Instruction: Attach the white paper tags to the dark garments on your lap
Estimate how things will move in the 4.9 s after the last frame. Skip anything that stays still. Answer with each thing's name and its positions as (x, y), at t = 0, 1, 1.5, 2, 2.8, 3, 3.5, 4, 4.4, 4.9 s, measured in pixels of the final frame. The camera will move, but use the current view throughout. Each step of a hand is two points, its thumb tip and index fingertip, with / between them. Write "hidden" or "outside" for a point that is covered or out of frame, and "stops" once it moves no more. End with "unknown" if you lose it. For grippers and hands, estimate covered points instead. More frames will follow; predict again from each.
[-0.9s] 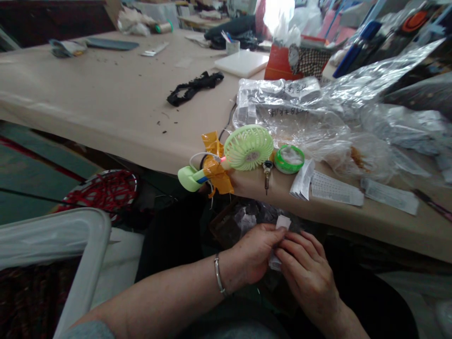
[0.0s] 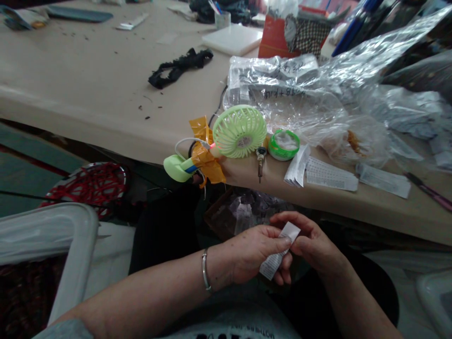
white paper tag: (280, 250) (272, 249) (267, 217) (259, 195) (259, 189) (258, 189) hidden hidden hidden hidden
white paper tag: hidden hidden hidden hidden hidden hidden hidden (300, 172) (283, 206) (260, 229)
left hand: (300, 241)/(297, 255) (290, 234)/(291, 246) (275, 223)/(274, 235) (256, 192)/(260, 201) (254, 186)/(257, 198) (254, 185)/(257, 198) (252, 210)/(256, 203) (279, 216)/(283, 223) (296, 198)/(295, 206) (277, 211)/(276, 217)
right hand: (289, 239)/(279, 223) (289, 230)/(287, 224) (272, 214)/(272, 221) (262, 191)/(261, 199) (263, 187)/(262, 192) (262, 187)/(261, 190) (301, 192)/(303, 181) (302, 191)/(301, 189) (288, 230)/(283, 232) (284, 157)/(284, 141)

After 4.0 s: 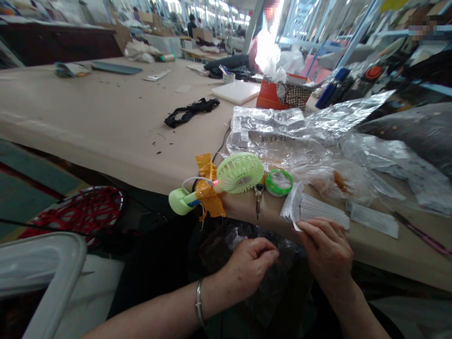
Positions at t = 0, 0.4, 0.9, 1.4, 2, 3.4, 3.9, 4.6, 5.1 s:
white paper tag: (295, 209) (281, 245) (259, 270) (268, 281) (289, 280) (279, 288) (283, 273) (292, 293) (280, 290)
white paper tag: hidden hidden hidden hidden hidden hidden (375, 232) (293, 301) (279, 306)
left hand: (277, 255)/(282, 264) (293, 237)/(293, 245) (275, 249)/(275, 255) (283, 265)/(281, 271) (302, 263)/(307, 266) (290, 262)/(292, 271) (300, 274)/(288, 272) (311, 286)/(301, 283) (290, 271)/(287, 275)
right hand: (299, 229)/(297, 227) (287, 273)/(282, 275) (280, 195)/(280, 181) (314, 235)/(314, 219) (316, 266)/(308, 268) (351, 242)/(362, 224) (380, 247)/(368, 237) (298, 306)/(283, 299) (289, 308)/(273, 301)

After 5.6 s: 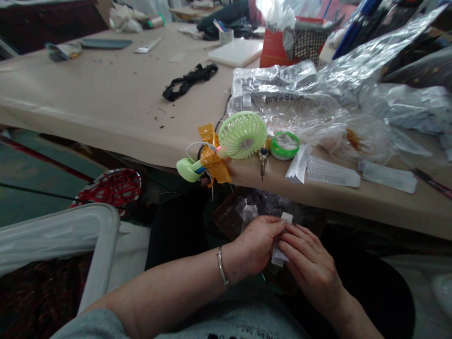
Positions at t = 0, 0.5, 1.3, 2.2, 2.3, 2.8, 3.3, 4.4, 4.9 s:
white paper tag: (282, 239) (285, 250) (280, 250) (271, 240) (268, 234) (259, 193) (260, 188) (260, 191) hidden
left hand: (294, 222)/(292, 230) (300, 228)/(304, 244) (299, 241)/(299, 247) (288, 220)/(287, 236) (282, 216)/(282, 232) (261, 194)/(263, 206) (257, 185)/(263, 193) (256, 187)/(261, 197) (254, 205)/(259, 202)
right hand: (289, 252)/(276, 246) (299, 230)/(299, 232) (291, 238)/(286, 222) (283, 221)/(285, 227) (278, 216)/(280, 222) (262, 192)/(262, 197) (263, 186)/(264, 190) (265, 190)/(263, 191) (301, 185)/(302, 174)

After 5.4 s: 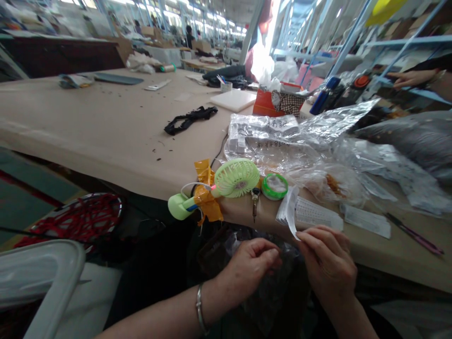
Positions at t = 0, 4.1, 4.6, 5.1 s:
white paper tag: (292, 213) hidden outside (274, 314)

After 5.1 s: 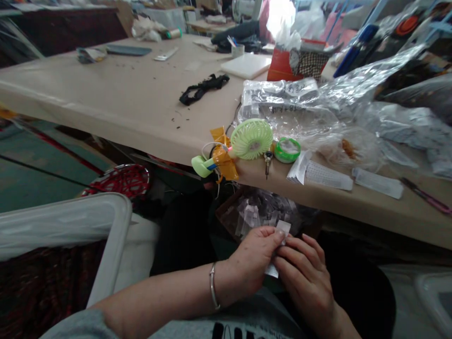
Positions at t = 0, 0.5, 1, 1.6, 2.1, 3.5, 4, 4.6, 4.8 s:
white paper tag: (279, 241) (273, 243) (275, 233) (287, 233) (282, 229) (290, 248) (285, 239) (280, 238) (278, 234)
white paper tag: hidden hidden hidden (345, 215) (281, 238) hidden hidden hidden hidden
left hand: (293, 235)/(288, 242) (289, 224)/(285, 235) (288, 221)/(282, 232) (300, 219)/(299, 229) (296, 216)/(292, 221) (311, 235)/(304, 251) (303, 228)/(300, 241) (299, 225)/(296, 237) (293, 221)/(293, 232)
right hand: (283, 265)/(273, 264) (294, 250)/(287, 242) (347, 199)/(362, 184) (344, 226)/(342, 223) (291, 242)/(282, 242) (305, 245)/(292, 232) (297, 232)/(294, 214) (294, 228)/(292, 212) (291, 220)/(289, 220)

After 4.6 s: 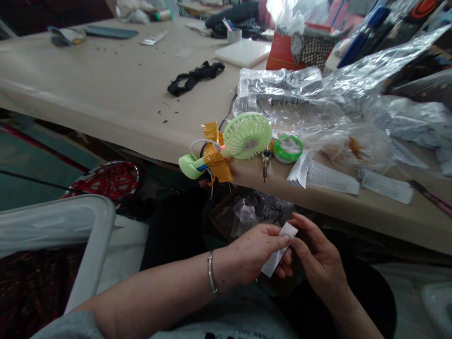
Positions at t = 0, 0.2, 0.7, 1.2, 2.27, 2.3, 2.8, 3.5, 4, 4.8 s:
white paper tag: (279, 250) (276, 245) (264, 206) (261, 192) (261, 194) (261, 195) hidden hidden hidden hidden
white paper tag: hidden hidden hidden hidden hidden hidden hidden (298, 200) (283, 224) (292, 230)
left hand: (301, 237)/(297, 250) (294, 231)/(293, 243) (269, 211)/(273, 218) (258, 186)/(264, 198) (257, 187)/(262, 199) (257, 190)/(262, 201) (258, 216)/(263, 215) (299, 198)/(300, 208) (293, 210)/(295, 214) (305, 219)/(309, 225)
right hand: (294, 238)/(293, 219) (291, 228)/(289, 227) (269, 204)/(271, 211) (266, 188)/(266, 195) (266, 190)/(265, 193) (266, 193)/(264, 196) (302, 191)/(304, 179) (301, 217)/(297, 217) (319, 194)/(318, 184) (299, 242)/(290, 246)

